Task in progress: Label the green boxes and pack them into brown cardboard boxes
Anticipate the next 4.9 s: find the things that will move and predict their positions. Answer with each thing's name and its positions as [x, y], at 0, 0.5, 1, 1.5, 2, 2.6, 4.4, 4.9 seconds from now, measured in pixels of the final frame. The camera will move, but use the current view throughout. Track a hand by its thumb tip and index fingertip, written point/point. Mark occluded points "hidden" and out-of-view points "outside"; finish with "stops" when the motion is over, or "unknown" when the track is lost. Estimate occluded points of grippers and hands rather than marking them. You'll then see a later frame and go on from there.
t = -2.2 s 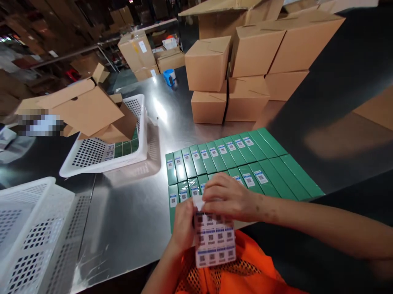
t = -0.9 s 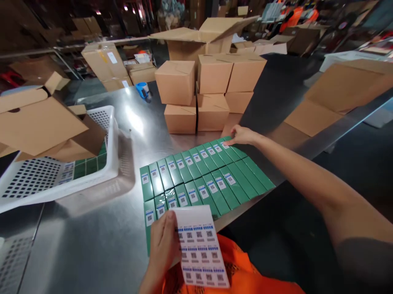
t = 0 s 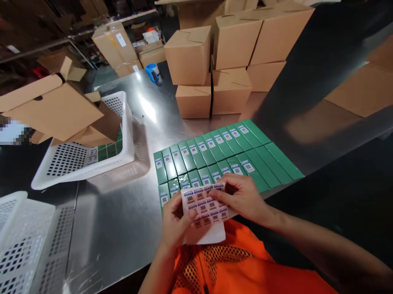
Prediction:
white sheet of QR labels: [204, 213] [207, 222] [206, 220] [206, 221] [205, 217] [205, 214] hidden [208, 221]
small QR sticker: hidden [217, 191] [263, 159] [258, 163] stops
small QR sticker: hidden hidden hidden hidden [210, 191] [275, 155] [269, 158] [269, 158]
left hand: [192, 202]/[196, 196] [196, 196]/[193, 211] stops
right hand: [209, 192]/[216, 195] [218, 190]/[216, 187] [261, 156]/[261, 146] [258, 160]/[259, 143] [212, 189]/[211, 185] [273, 156]/[274, 140] [281, 152]/[279, 135] [277, 156]/[277, 137]

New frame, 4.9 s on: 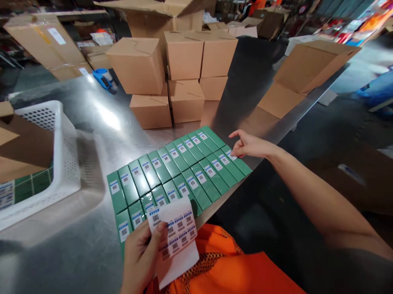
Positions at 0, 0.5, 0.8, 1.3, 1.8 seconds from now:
small QR sticker: hidden hidden [153, 219] [203, 119] [211, 131]
left hand: [164, 222]/[167, 233] [162, 222]/[167, 235] [163, 220]/[169, 235] [168, 229]/[176, 234] [168, 227]/[178, 228]
right hand: [229, 156]/[228, 139] [216, 158]/[217, 143] [162, 213]/[159, 207] [197, 122]/[206, 120] [208, 132]/[206, 120]

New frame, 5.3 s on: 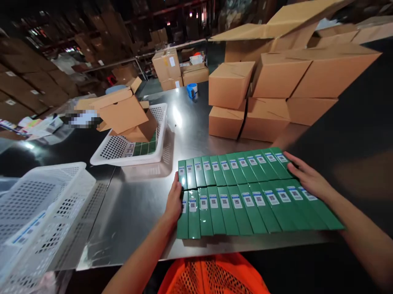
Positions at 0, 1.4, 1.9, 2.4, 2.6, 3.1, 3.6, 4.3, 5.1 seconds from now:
brown cardboard box with hinged lid: [121, 111] [121, 111] [122, 109] [116, 192] [121, 227] [114, 200] [114, 204] stops
row of green boxes: [253, 209] [138, 257] [138, 257] [138, 257] [138, 257] [138, 257] [138, 257] [238, 204] [235, 207]
row of green boxes: [233, 169] [224, 170] stops
right hand: [284, 163]/[281, 154] [191, 113]/[190, 90] [90, 98]/[85, 84] [72, 150]/[82, 143] [71, 168]/[88, 171] [126, 145]/[123, 131] [201, 164]/[199, 152] [220, 236]/[218, 202] [290, 192]/[317, 175]

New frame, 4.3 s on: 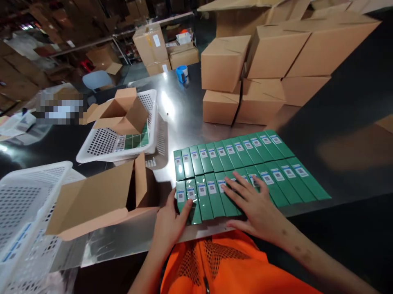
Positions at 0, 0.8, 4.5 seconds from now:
brown cardboard box with hinged lid: [114, 200] [114, 200] [125, 205]
left hand: [187, 197]/[176, 187] [187, 212]/[178, 207] outside/[13, 269]
right hand: [222, 219]/[219, 188] [289, 172]/[313, 154] [166, 216]/[172, 185]

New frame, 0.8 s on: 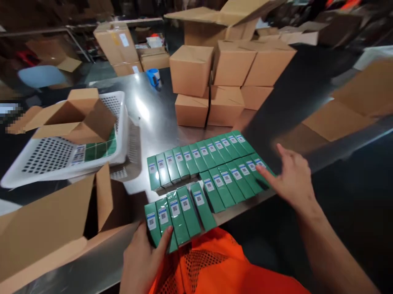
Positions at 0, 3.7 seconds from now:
brown cardboard box with hinged lid: [64, 229] [84, 231]
left hand: [164, 222]/[156, 218] outside
right hand: [252, 167]/[268, 149] [139, 233]/[145, 196]

